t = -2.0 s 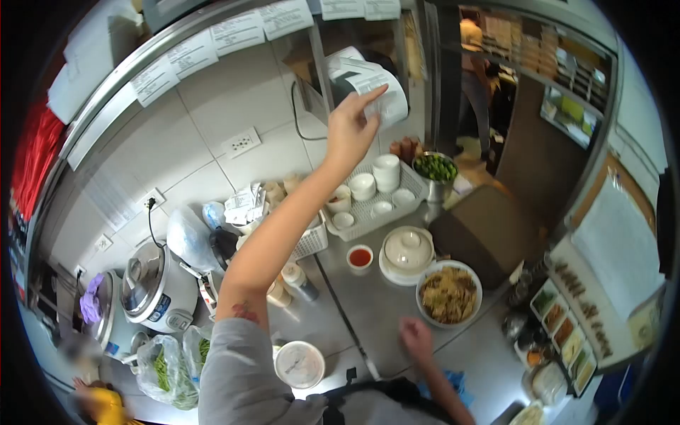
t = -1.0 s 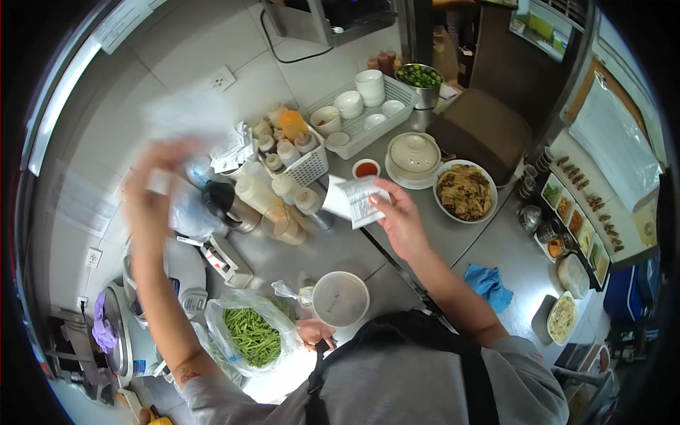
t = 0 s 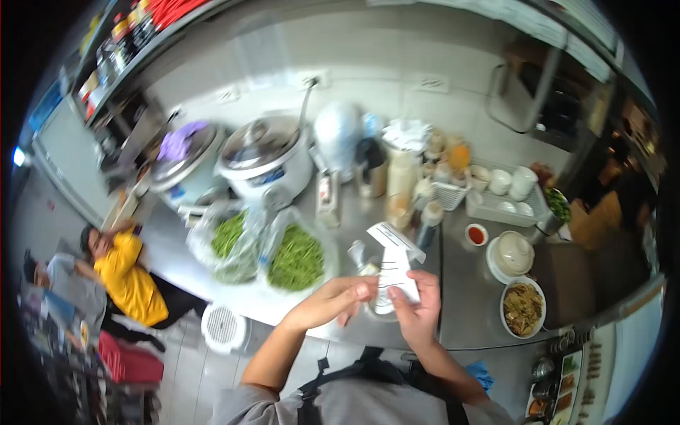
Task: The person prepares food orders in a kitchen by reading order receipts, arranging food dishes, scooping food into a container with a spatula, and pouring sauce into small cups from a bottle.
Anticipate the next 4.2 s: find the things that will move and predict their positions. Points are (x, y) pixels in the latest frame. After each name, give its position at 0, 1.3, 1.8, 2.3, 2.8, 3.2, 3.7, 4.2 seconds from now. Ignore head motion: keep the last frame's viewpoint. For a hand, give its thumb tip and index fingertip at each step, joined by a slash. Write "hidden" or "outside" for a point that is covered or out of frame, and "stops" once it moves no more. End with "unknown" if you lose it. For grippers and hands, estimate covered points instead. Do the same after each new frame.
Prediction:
white order receipt: (394, 283) (183, 423) outside outside outside outside outside outside
white order receipt: (396, 243) (81, 319) (97, 323) (159, 411) outside outside (128, 363) hidden
left hand: (367, 286)/(380, 281) outside/(177, 419) outside outside outside outside outside outside
right hand: (391, 293)/(405, 275) (88, 322)/(86, 316) (102, 331)/(97, 320) (160, 404)/(161, 411) outside outside (128, 347)/(132, 353) outside

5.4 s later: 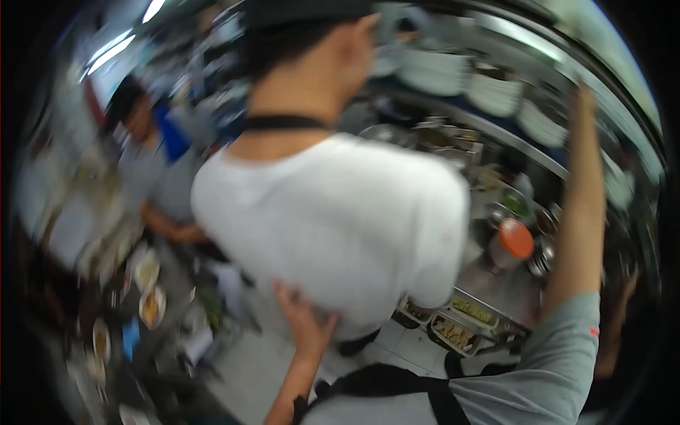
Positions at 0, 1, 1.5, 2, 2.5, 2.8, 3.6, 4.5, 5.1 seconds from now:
blue cleaning cloth: (131, 338) (131, 338) (128, 340) (137, 354) (182, 296) (183, 303) (175, 294) (178, 299) (166, 312)
square white bowl of tofu in sauce: (152, 307) (152, 307) (152, 307) (152, 307) (152, 307) (152, 307) (159, 307) (157, 309) (143, 325)
left hand: (333, 313)/(303, 283) outside/(197, 424) (141, 400)/(138, 393) (120, 378)/(118, 370) (115, 345)/(121, 342) (123, 310)/(127, 309) (143, 289)/(144, 290) (141, 296)/(143, 296) (130, 326)/(130, 320)
right hand: (573, 81)/(580, 80) (148, 392)/(142, 376) (120, 331)/(120, 331) (136, 361)/(135, 359) (168, 291)/(175, 293) (171, 303)/(176, 298) (150, 283)/(157, 284) (162, 292)/(167, 289) (151, 317)/(156, 317)

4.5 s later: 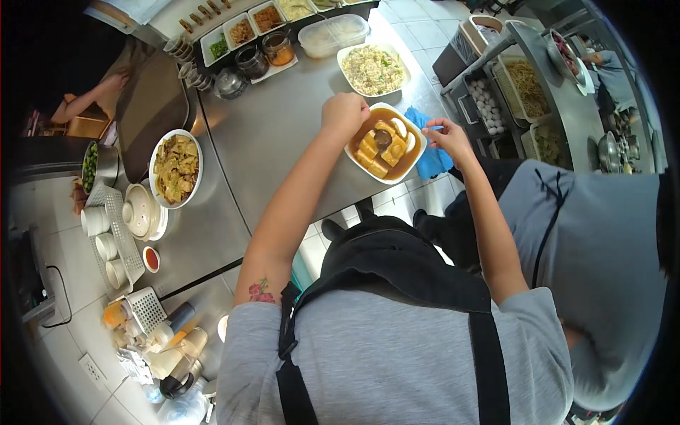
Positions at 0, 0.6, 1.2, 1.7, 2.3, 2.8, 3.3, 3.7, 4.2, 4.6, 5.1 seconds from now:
blue cleaning cloth: (429, 147) (408, 171) (359, 202) (323, 232) (409, 177) hidden hidden hidden hidden hidden hidden
square white bowl of tofu in sauce: (385, 143) (342, 163) (303, 175) (291, 171) (291, 171) hidden hidden hidden hidden hidden hidden
left hand: (365, 111)/(364, 110) (309, 161)/(307, 145) (275, 195)/(266, 185) (283, 211)/(273, 203) (371, 162)/(350, 141) (498, 360)/(499, 355) (516, 401)/(515, 399) (521, 407)/(523, 407) outside outside outside
right hand: (423, 130)/(424, 125) (384, 163)/(387, 163) (343, 185)/(347, 185) (347, 205)/(342, 208) (431, 253)/(439, 231) (461, 366)/(463, 364) (467, 406)/(467, 406) (497, 419)/(496, 420) outside outside outside

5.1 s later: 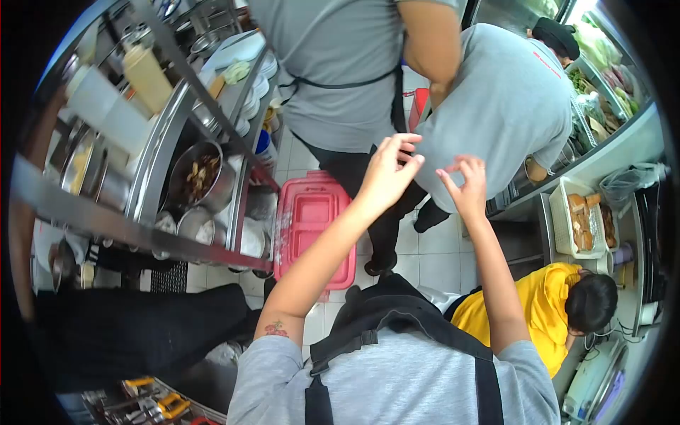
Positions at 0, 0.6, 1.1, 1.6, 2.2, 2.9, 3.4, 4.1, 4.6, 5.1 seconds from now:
round white plate: hidden hidden hidden hidden hidden hidden (269, 72) (305, 61) (297, 58) (294, 59)
left hand: (421, 161)/(418, 141) (458, 133)/(437, 102) (450, 143)/(442, 110) (320, 71)/(320, 74) (258, 89)/(259, 94) (251, 85)/(250, 90) (265, 71)/(265, 77) (311, 61)/(313, 62) (303, 58)/(305, 58) (299, 59)/(301, 60)
right hand: (446, 175)/(452, 163) (481, 122)/(488, 108) (483, 122)/(490, 113) (383, 79)/(382, 80) outside outside outside outside outside outside

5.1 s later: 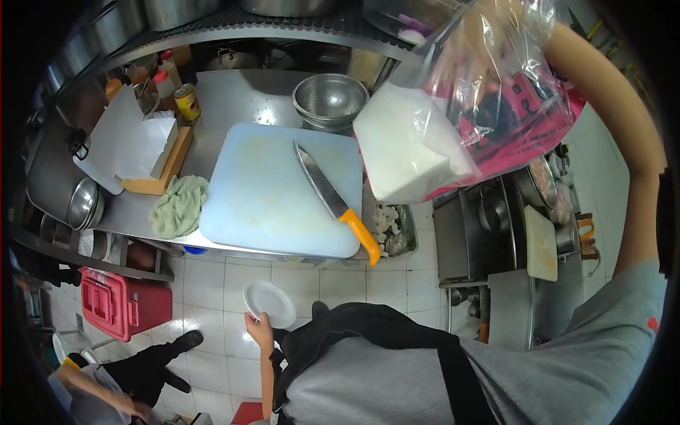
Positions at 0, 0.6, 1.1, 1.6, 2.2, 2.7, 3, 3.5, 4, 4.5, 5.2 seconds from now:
round white plate: (270, 304) (273, 310) (271, 308) (274, 345) (226, 422) (176, 420) (140, 399) (91, 381) (71, 380) hidden hidden
white paper napkin: hidden (447, 134) (468, 111) (313, 323) outside (176, 424) (143, 396) (90, 381) (71, 381) hidden hidden
clear and pink plastic bag of napkins: (457, 117) (472, 124) (480, 117) (469, 116) (469, 116) (469, 116) (469, 116) hidden hidden hidden hidden
left hand: (261, 314)/(257, 318) (266, 320)/(260, 322) (265, 319)/(258, 320) (269, 362)/(251, 358) outside outside (149, 422)/(143, 415) (99, 402)/(101, 395) (74, 396)/(76, 393) unknown
right hand: (472, 100)/(468, 99) (453, 125)/(426, 97) (509, 72)/(485, 54) unknown

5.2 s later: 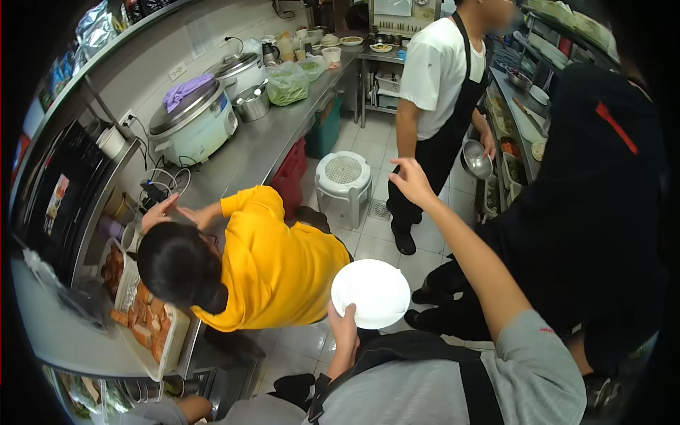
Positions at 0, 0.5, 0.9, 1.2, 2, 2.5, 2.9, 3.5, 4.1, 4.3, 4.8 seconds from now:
square white bowl of tofu in sauce: (381, 48) (381, 48) (381, 48) (381, 48) (381, 48) (381, 48) (381, 48) (380, 48) (367, 42) (360, 42) (355, 47)
round white plate: (371, 293) (379, 211) (391, 164) (372, 130) (375, 75) (358, 53) (355, 53) (355, 45) stops
white paper napkin: (372, 292) (378, 167) (401, 117) (372, 87) (378, 46) (365, 34) (360, 33) (362, 21) (362, 21) hidden hidden
left hand: (353, 305)/(342, 294) (366, 212)/(356, 207) (381, 160)/(372, 159) (361, 125)/(354, 125) (364, 70)/(364, 73) (351, 52)/(351, 53) (347, 50)/(346, 51) (368, 43)/(369, 48) (354, 38)/(355, 43) (347, 39)/(349, 45) (343, 43)/(344, 48)
right hand: (392, 178)/(393, 163) (401, 133)/(400, 122) (414, 131)/(414, 130) (393, 113)/(393, 119) (388, 69)/(387, 70) (394, 48)/(390, 51) (396, 45)/(395, 48) (391, 44)/(390, 48) (377, 38)/(375, 42) (369, 38)/(367, 42) (365, 43)/(364, 45)

